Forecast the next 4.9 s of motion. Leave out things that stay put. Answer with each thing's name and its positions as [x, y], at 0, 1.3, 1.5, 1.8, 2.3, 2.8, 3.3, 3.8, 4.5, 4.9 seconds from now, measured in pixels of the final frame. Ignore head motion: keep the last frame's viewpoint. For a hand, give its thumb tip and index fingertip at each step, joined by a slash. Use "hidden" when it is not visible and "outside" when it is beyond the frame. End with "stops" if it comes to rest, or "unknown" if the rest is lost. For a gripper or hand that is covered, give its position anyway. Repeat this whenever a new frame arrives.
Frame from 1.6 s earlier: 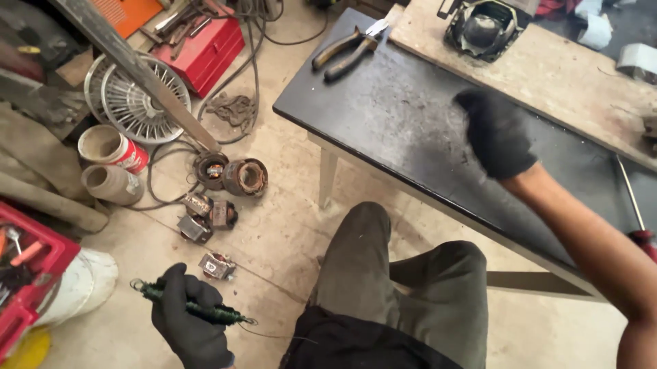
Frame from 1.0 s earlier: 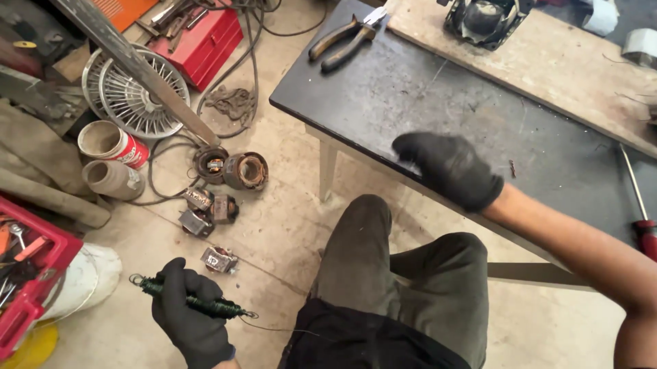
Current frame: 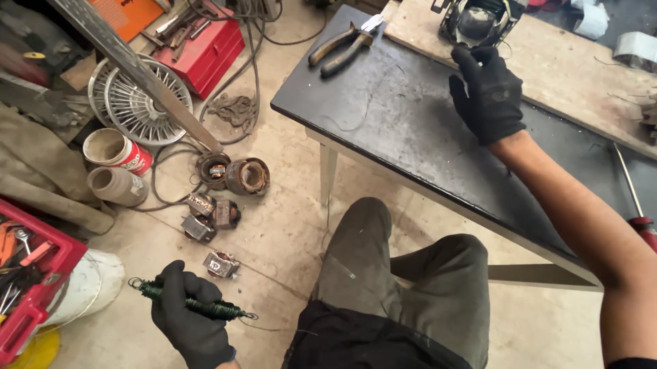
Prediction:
right hand: [461, 75]/[457, 51] [453, 88]/[437, 67] [470, 72]/[465, 43] [473, 53]/[473, 41] [458, 54]/[448, 54] [454, 63]/[441, 50] [446, 134]/[451, 80] [454, 150]/[431, 106] [483, 21]/[496, 20] [484, 41]/[469, 45]

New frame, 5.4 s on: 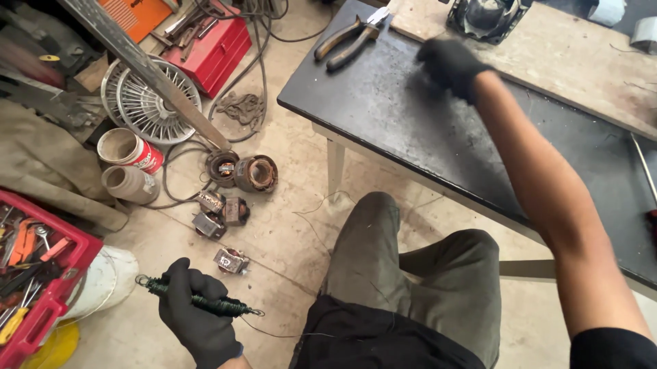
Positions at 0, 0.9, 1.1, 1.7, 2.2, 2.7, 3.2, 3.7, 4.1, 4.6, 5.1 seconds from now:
right hand: [426, 50]/[426, 65] [492, 20]/[484, 30] [486, 18]/[481, 27] [384, 129]/[375, 155] [485, 42]/[472, 48] [401, 75]/[412, 86] [453, 45]/[446, 62] [479, 26]/[475, 37] [418, 57]/[412, 69] [476, 36]/[481, 26] [459, 42]/[472, 22]

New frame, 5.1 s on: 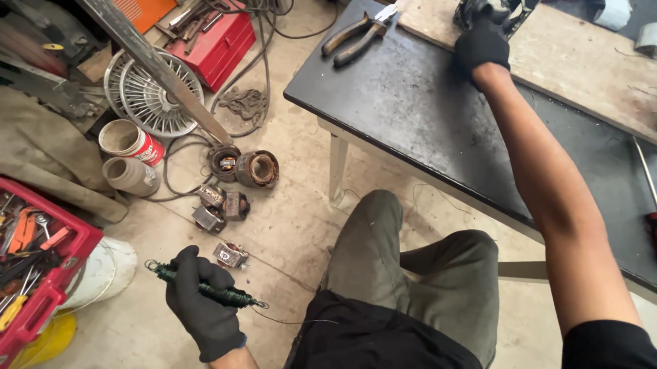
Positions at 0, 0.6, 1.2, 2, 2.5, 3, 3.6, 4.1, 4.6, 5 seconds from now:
spindle of wound green wire: [205, 287] [204, 289] [282, 273] [380, 252] [415, 246] [482, 294] [506, 301] [464, 318] [434, 356] [421, 337]
left hand: [187, 257]/[192, 254] [186, 256]/[195, 268] [42, 268]/[74, 260] [367, 232]/[394, 228] [418, 226]/[444, 224] [489, 296]/[500, 274] [463, 346]/[470, 315] [474, 333]/[470, 323] [415, 330]/[417, 318] [401, 323]/[417, 322]
right hand: [471, 37]/[484, 18] [418, 321]/[391, 297] outside/[522, 340] [394, 298]/[393, 266] [433, 282]/[402, 287] [474, 326]/[473, 305] [514, 342]/[517, 316] [465, 357]/[464, 334] [418, 341]/[439, 286] [443, 355]/outside

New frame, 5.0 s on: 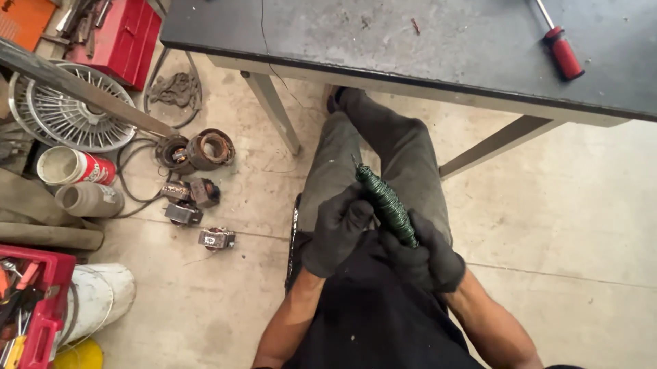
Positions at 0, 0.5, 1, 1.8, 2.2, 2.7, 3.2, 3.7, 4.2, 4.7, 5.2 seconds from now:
spindle of wound green wire: [387, 206] [381, 198] [377, 195] [373, 198] [372, 214] [377, 200] [374, 210] [379, 212] stops
left hand: [359, 195]/[375, 191] [369, 198]/[382, 199] [360, 194]/[373, 190] [378, 212]/[379, 218] [374, 223]/[373, 234] [378, 223]/[381, 200] [366, 222]/[373, 211] [372, 211]/[369, 217] [372, 205]/[383, 210] [382, 216]/[385, 222] [391, 211]/[391, 227]
right hand: [411, 212]/[391, 242] [408, 223]/[398, 218] [383, 223]/[382, 208] [387, 225]/[391, 216] [405, 226]/[410, 262] [398, 229]/[390, 227] [399, 241]/[395, 215] [388, 251]/[384, 248] [411, 219]/[385, 226] [399, 221]/[401, 254] [416, 229]/[416, 255]

